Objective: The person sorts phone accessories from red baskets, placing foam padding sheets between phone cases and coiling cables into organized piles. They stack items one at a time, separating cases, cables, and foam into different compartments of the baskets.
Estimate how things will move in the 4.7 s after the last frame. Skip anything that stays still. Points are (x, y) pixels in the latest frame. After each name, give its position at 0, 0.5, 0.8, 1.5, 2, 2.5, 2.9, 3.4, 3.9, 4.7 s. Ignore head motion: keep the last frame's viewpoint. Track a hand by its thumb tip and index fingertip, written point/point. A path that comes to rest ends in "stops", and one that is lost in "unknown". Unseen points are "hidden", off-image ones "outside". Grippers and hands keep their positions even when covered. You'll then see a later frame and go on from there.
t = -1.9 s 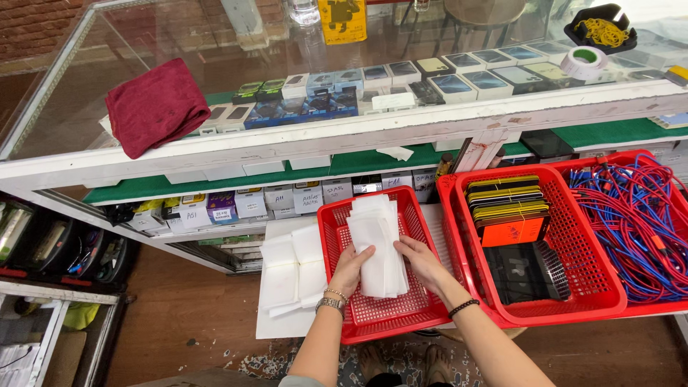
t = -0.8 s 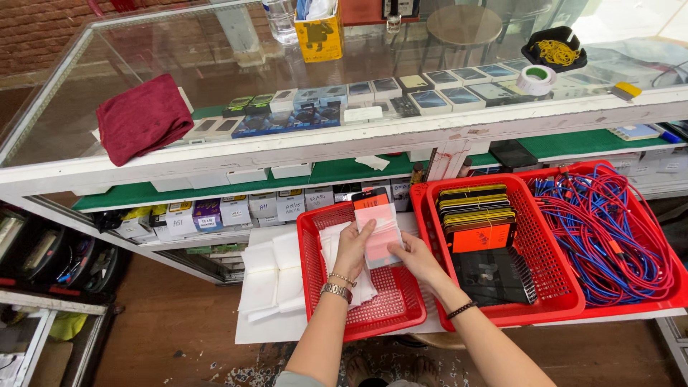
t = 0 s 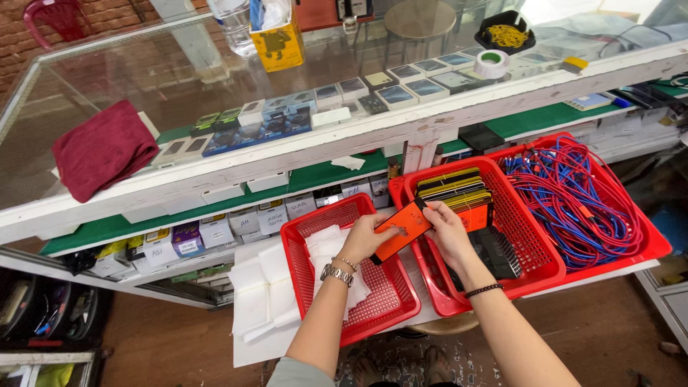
orange and black phone screen panel: (401, 230) (460, 207) (468, 218) (478, 218) stops
stack of black phone screen panels: (489, 256) (489, 256) (489, 256) (489, 256) (489, 256) (482, 270) (480, 273) (482, 266) (476, 229) (505, 219)
left hand: (397, 227)/(394, 217) (437, 212)/(430, 203) (418, 221)/(416, 222) (439, 229)/(436, 218) (432, 220)/(428, 209) (452, 290)/(438, 248) (452, 291)/(436, 245) (454, 290)/(446, 269) (440, 247)/(441, 236) (462, 254)/(451, 222)
right hand: (429, 209)/(425, 208) (453, 221)/(459, 220) (450, 218)/(455, 220) (450, 224)/(453, 225) (464, 243)/(465, 236) (469, 281)/(459, 242) (471, 288)/(462, 245) (477, 281)/(461, 258) (467, 241)/(453, 224) (446, 243)/(472, 201)

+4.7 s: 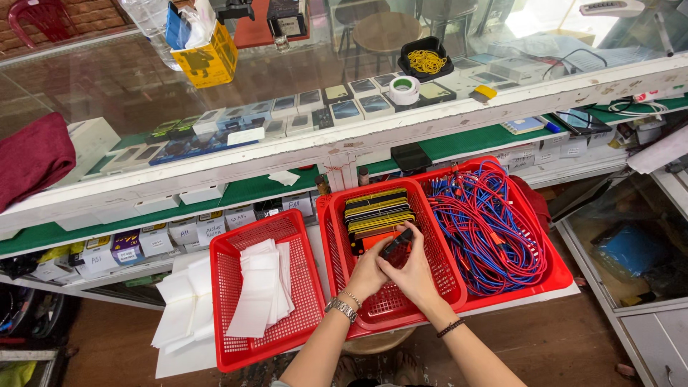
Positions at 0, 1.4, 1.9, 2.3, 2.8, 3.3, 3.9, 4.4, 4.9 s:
stack of black phone screen panels: (394, 246) (387, 223) (384, 205) (383, 201) (363, 217) (381, 261) (393, 258) (387, 249) (383, 248)
yellow rubber band: hidden hidden (433, 70) (443, 61) (394, 204) (393, 233) (395, 255) (390, 245) (392, 245)
left hand: (399, 271)/(392, 238) (391, 223)/(396, 222) (371, 208)/(395, 206) (370, 209)/(393, 203) (341, 229)/(373, 212) (382, 264)/(387, 255) (392, 254)/(378, 241) (348, 239)/(345, 228) (364, 248)/(349, 226)
right hand: (377, 260)/(406, 220) (414, 156)/(416, 166) (431, 78)/(438, 78) (436, 69)/(438, 71) (392, 205)/(388, 212) (397, 208)/(382, 212) (402, 242)/(393, 245) (403, 236)/(405, 250) (397, 221)/(414, 202)

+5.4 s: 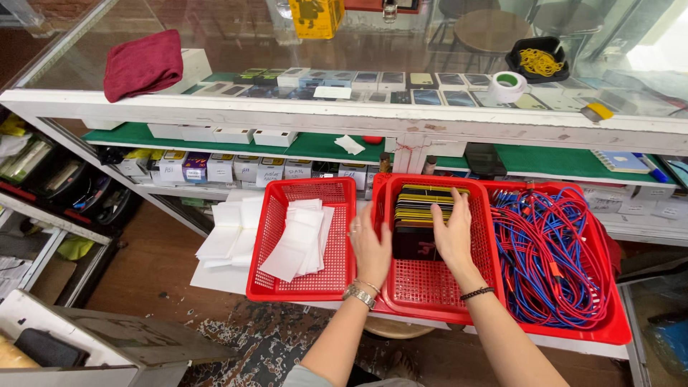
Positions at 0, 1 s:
stack of white foam sleeves: (304, 234) (327, 236)
single white foam sleeve: (290, 252) (328, 265)
left hand: (383, 225)/(367, 205) (332, 240)/(327, 240)
right hand: (435, 204)/(454, 186) (322, 243)/(342, 239)

